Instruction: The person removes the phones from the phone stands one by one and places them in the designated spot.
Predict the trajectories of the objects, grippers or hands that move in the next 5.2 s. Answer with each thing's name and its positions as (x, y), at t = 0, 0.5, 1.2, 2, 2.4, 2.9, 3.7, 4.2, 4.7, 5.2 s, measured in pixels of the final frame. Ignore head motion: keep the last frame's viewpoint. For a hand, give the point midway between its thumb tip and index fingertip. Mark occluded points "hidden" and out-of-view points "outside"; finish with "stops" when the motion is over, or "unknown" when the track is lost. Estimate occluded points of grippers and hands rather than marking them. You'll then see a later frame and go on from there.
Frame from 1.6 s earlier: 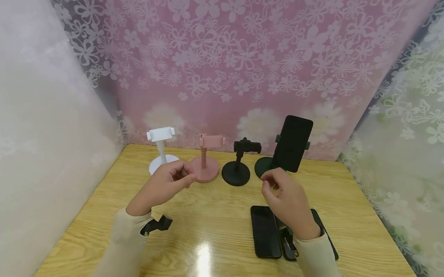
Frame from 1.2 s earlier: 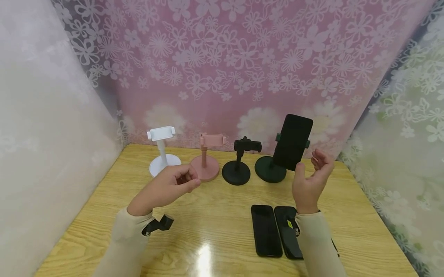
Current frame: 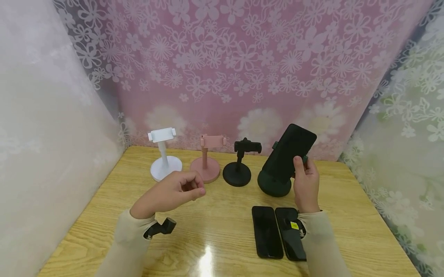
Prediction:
dark green phone stand: (275, 178) (288, 192) (249, 216) (205, 219) (206, 225) (206, 222) (204, 219) (205, 221) (206, 225) (209, 225)
black smartphone: (289, 153) (295, 158) (270, 187) (225, 211) (229, 209) (229, 204) (228, 203) (228, 201) (225, 207) (229, 208)
left hand: (209, 193) (210, 195) (216, 191) (211, 217) (214, 212) (221, 207) (217, 199) (227, 195) (225, 195) (228, 199)
right hand: (299, 159) (308, 165) (287, 186) (241, 204) (240, 200) (241, 193) (240, 193) (250, 178) (216, 174) (224, 177)

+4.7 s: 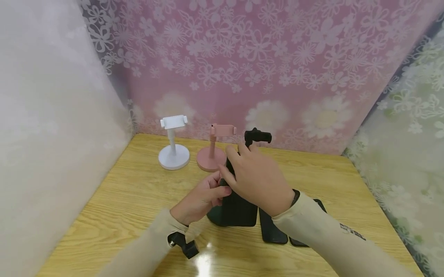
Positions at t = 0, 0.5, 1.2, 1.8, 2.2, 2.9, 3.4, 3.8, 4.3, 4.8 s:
dark green phone stand: (219, 211) (222, 211) (219, 213) (216, 212) (216, 212) (214, 210) (220, 205) (225, 198) (229, 201) (230, 201)
black smartphone: (240, 194) (242, 196) (232, 200) (233, 197) (224, 201) (214, 202) (233, 203) (247, 213) (352, 225) (361, 234)
left hand: (238, 183) (241, 187) (240, 190) (236, 189) (235, 190) (233, 188) (229, 183) (240, 172) (249, 181) (249, 182)
right hand: (231, 162) (238, 165) (236, 164) (232, 164) (233, 167) (233, 163) (239, 161) (269, 154) (345, 178) (343, 203)

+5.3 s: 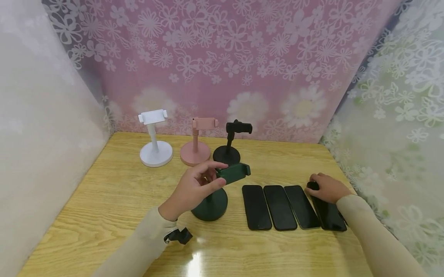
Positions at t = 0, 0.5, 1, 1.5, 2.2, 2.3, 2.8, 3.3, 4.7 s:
dark green phone stand: (214, 192) (214, 193) (214, 194) (214, 194) (204, 200) (204, 198) (202, 197) (202, 196) (261, 170)
black smartphone: (327, 208) (322, 209) (324, 214) (318, 218) (318, 218) (318, 218) (318, 218) (318, 218) hidden
left hand: (231, 173) (231, 174) (231, 174) (233, 175) (224, 179) (221, 179) (220, 176) (216, 177) (208, 163)

